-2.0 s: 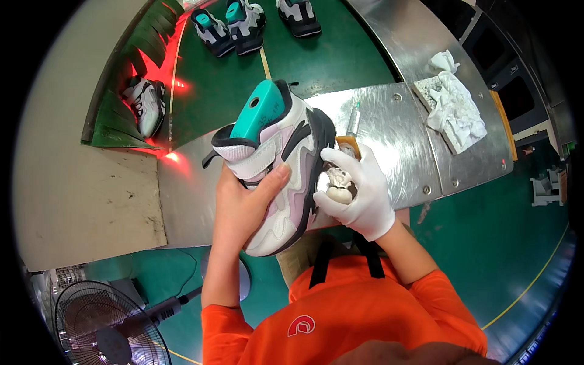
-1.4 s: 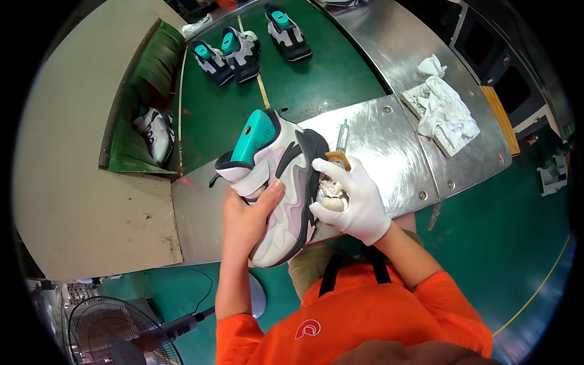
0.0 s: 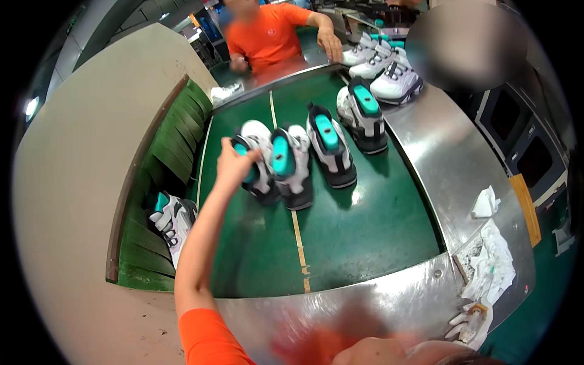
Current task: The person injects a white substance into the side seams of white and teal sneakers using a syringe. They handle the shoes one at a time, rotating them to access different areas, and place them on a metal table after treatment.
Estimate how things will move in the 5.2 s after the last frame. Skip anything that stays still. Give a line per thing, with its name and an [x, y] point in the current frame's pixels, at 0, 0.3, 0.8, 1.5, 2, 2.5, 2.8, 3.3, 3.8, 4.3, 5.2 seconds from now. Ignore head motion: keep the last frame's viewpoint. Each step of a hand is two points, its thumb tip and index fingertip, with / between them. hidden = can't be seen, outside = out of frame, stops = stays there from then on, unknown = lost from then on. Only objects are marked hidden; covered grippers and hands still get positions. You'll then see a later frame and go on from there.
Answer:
syringe with teal tip: [470, 306] [469, 305] [468, 328] outside outside [437, 360] [441, 360] outside outside outside outside
white sneaker with teal last: [256, 162] [274, 184] [307, 318] outside outside outside outside outside outside [332, 361] [346, 340]
left hand: [255, 152]/[233, 144] [272, 175]/[253, 165] [281, 317]/[263, 284] outside outside outside outside outside outside outside outside/[322, 326]
right hand: [440, 343]/[478, 301] [440, 346]/[471, 304] [442, 361]/[470, 317] outside/[431, 355] outside/[420, 356] outside/[430, 351] outside/[440, 351] outside/[434, 361] unknown

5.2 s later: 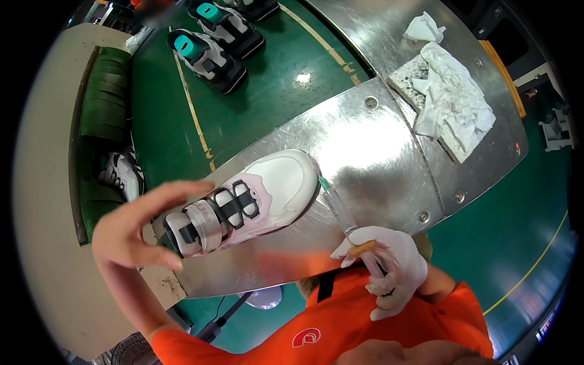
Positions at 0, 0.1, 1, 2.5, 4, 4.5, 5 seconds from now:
syringe with teal tip: [356, 239] [355, 235] [190, 294] [223, 198] [432, 136] [450, 147] [437, 157]
white sneaker with teal last: [245, 203] [242, 202] [200, 272] [231, 224] [227, 224] [143, 147] [130, 165]
left hand: [186, 266]/[207, 189] [196, 228]/[224, 152] [133, 250]/[131, 191] [161, 212]/[175, 197] [164, 202]/[173, 185] [120, 174]/[129, 171] [168, 51]/[152, 66]
right hand: [366, 308]/[345, 242] [367, 307]/[346, 237] outside/[201, 252] [235, 199]/[229, 191] [413, 206]/[427, 120] [421, 188]/[454, 133] [411, 210]/[438, 143]

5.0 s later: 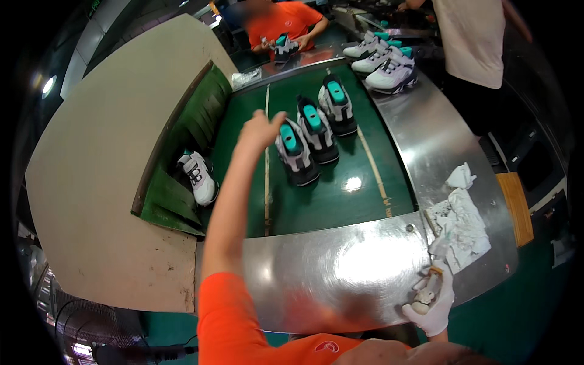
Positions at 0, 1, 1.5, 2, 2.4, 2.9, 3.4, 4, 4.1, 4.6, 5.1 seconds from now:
syringe with teal tip: [433, 272] [445, 267] [403, 272] [343, 271] [422, 255] [455, 270] [360, 272] [345, 266] [345, 265] [350, 265] [362, 267]
white sneaker with teal last: [296, 151] [318, 285] [317, 287] [305, 284] [321, 288] [320, 283] [307, 284] [306, 281] [306, 280] [309, 284] [311, 285]
left hand: [279, 120]/[258, 121] [294, 324]/[301, 324] [296, 327]/[304, 329] [299, 327]/[306, 329] [300, 329]/[308, 322] [290, 319]/[301, 321] [302, 325]/[304, 306] [301, 324]/[306, 325] [300, 324]/[306, 325] [303, 324]/[308, 309] [303, 324]/[304, 301]
right hand: [405, 305]/[437, 262] [439, 298]/[446, 256] [414, 299]/[406, 260] [390, 294]/[347, 260] [407, 313]/[420, 245] [431, 305]/[454, 259] [401, 297]/[360, 258] [366, 278]/[346, 253] [371, 276]/[349, 252] [378, 267]/[357, 247] [398, 267]/[368, 249]

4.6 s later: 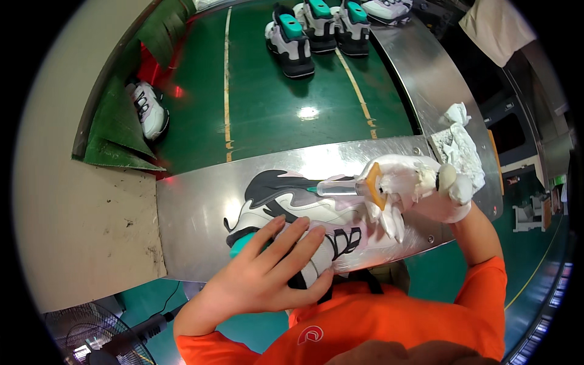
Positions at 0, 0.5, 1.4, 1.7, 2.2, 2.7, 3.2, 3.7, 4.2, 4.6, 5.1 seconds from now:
syringe with teal tip: [370, 186] [391, 188] [430, 201] [433, 209] [437, 225] [434, 237] [436, 239] [424, 244] [412, 249] [389, 254] [398, 247]
white sneaker with teal last: [306, 217] [311, 218] [326, 216] [327, 218] [320, 231] [321, 230] [325, 228] [325, 222] [333, 211] [324, 200] [329, 202]
left hand: [314, 272]/[324, 250] [313, 272]/[318, 240] [294, 269]/[312, 263] [289, 273]/[313, 264] [299, 295]/[323, 288] [301, 293]/[325, 289] [307, 288]/[330, 284] [301, 286]/[327, 276] [287, 270]/[310, 242] [286, 248]/[297, 202] [376, 200]/[374, 186]
right hand: [414, 186]/[370, 166] [444, 184]/[390, 167] [488, 222]/[426, 184] [484, 235]/[427, 198] [478, 246]/[423, 221] [468, 260]/[421, 236] [466, 266]/[429, 236] [437, 296]/[417, 235] [417, 312]/[407, 241] [390, 310]/[388, 249] [402, 307]/[393, 243]

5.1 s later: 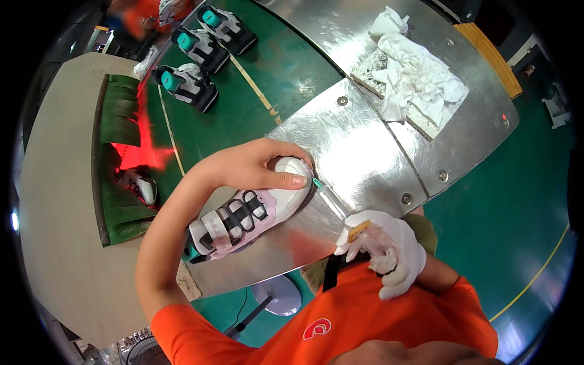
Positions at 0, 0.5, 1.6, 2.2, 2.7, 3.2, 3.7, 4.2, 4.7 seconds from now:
syringe with teal tip: [354, 226] [257, 288] [369, 149] [314, 171] [491, 101] [502, 191] [499, 203] [509, 203] [459, 134]
white sneaker with teal last: [248, 210] [206, 274] [233, 232] [295, 238] [308, 217] [327, 216] [330, 216] [330, 217] [323, 220]
left hand: [300, 185]/[308, 164] [165, 268]/[162, 202] [208, 208]/[182, 157] [331, 224]/[307, 143] [371, 199]/[356, 130] [406, 206]/[400, 150] [406, 204]/[406, 151] [406, 208]/[409, 155] [410, 216]/[401, 151]
right hand: [378, 298]/[345, 224] outside/[241, 288] [450, 299]/[357, 98] [336, 296]/[279, 120] [465, 231]/[477, 58] [535, 260]/[490, 165] [540, 274]/[486, 184] [540, 258]/[492, 174] [436, 248]/[458, 104]

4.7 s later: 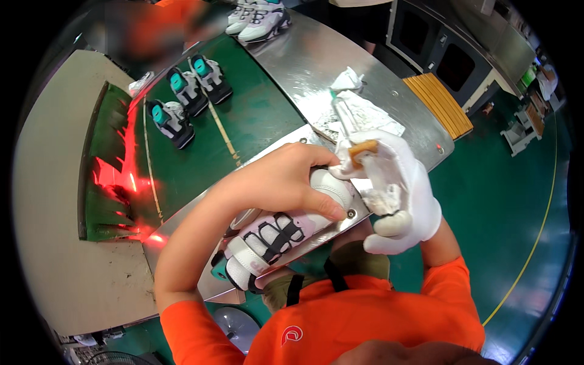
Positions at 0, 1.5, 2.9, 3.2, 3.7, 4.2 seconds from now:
syringe with teal tip: [363, 153] [251, 227] [354, 143] [360, 156] [350, 157] [369, 171]
white sneaker with teal last: [276, 230] [209, 251] [150, 203] [126, 189] stops
white sneaker with teal last: [172, 123] [172, 123] [172, 123] [172, 123] [163, 134] [234, 234]
left hand: [338, 215]/[334, 176] [205, 255]/[196, 240] [146, 199]/[139, 199] [124, 187]/[106, 192] [161, 125]/[140, 127] [227, 274]/[224, 267]
right hand: [359, 234]/[362, 135] [260, 268]/[237, 228] [338, 177]/[358, 133] [347, 191]/[366, 148] [334, 191]/[351, 147] [368, 209]/[366, 159]

